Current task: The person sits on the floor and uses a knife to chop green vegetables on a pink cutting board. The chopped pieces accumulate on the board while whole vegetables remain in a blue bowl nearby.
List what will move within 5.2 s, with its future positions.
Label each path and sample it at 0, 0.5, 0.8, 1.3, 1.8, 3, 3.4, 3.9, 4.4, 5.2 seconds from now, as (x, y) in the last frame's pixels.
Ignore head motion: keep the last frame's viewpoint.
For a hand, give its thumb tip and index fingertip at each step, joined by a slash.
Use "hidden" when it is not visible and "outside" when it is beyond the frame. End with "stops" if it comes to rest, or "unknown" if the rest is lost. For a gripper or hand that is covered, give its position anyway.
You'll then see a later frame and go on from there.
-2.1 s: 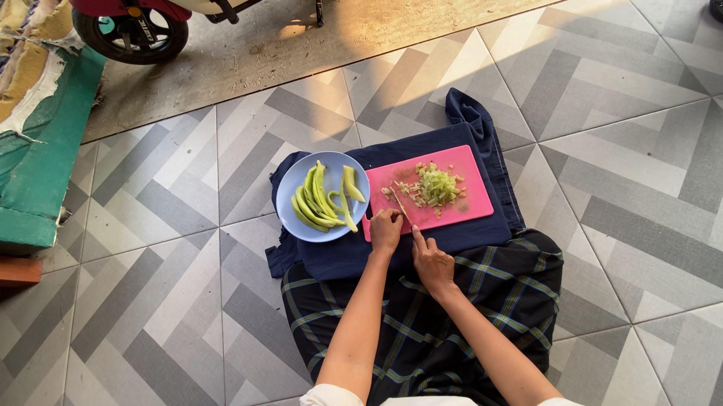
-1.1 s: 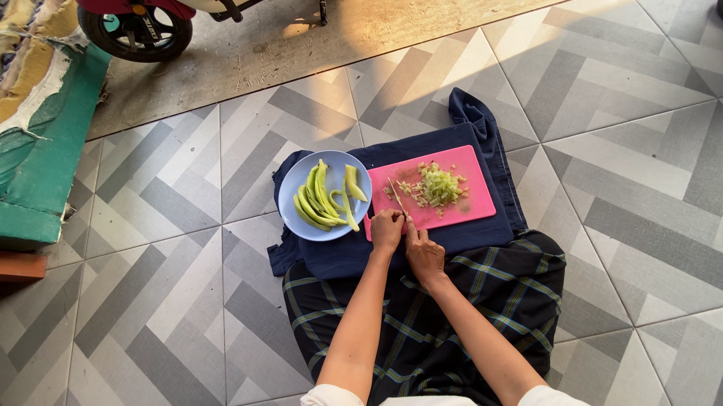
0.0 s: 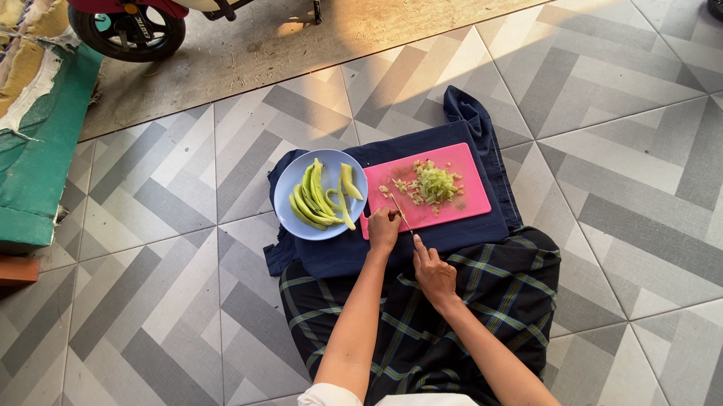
small kitchen knife: (407, 223) (398, 208) (402, 213) (405, 220) (403, 216) (414, 205) (427, 201) (428, 202) (440, 213) (435, 210)
left hand: (399, 214)/(395, 213) (399, 215)/(396, 215) (399, 215)/(396, 214) (400, 216)/(397, 214) (399, 217)/(397, 215) (400, 215)/(397, 213) (411, 210)/(410, 204) (408, 231)/(432, 202) (397, 221)/(416, 188) (404, 224)/(434, 198)
right hand: (416, 253)/(417, 236) (406, 232)/(407, 215) (412, 241)/(413, 223) (415, 250)/(416, 232) (411, 246)/(412, 228) (424, 227)/(420, 209) (439, 226)/(438, 206) (442, 228)/(440, 212) (455, 234)/(450, 218) (454, 226)/(444, 222)

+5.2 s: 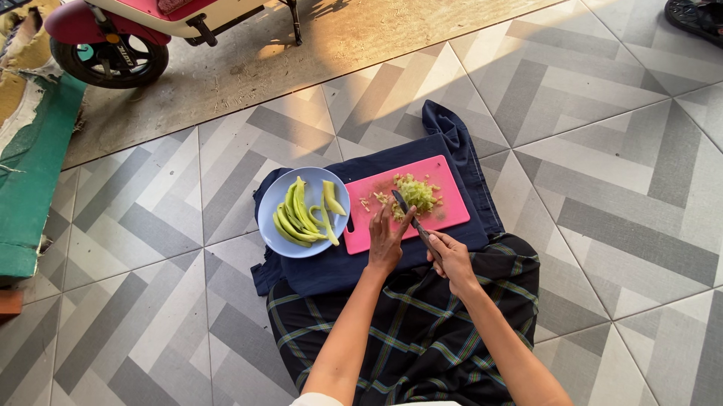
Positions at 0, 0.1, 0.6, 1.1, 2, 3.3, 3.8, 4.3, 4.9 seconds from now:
small kitchen knife: (415, 221) (414, 222) (415, 222) (379, 231) (394, 221) (382, 218) (388, 226) (379, 214) (392, 222)
long pale green vegetable strip: (327, 223) (327, 223) (323, 212) (323, 211) (363, 227) (364, 237) stops
left hand: (386, 235)/(413, 209) (386, 235)/(408, 205) (335, 215)/(330, 214) (329, 220)/(320, 209) (364, 240)/(364, 224) (376, 225)/(377, 211) stops
right hand: (433, 236)/(424, 232) (432, 237)/(423, 235) (433, 237)/(425, 234) (389, 250)/(394, 238) (402, 239)/(408, 225) (390, 242)/(389, 225) (398, 251)/(397, 233) (392, 241)/(387, 223) (399, 247)/(399, 231)

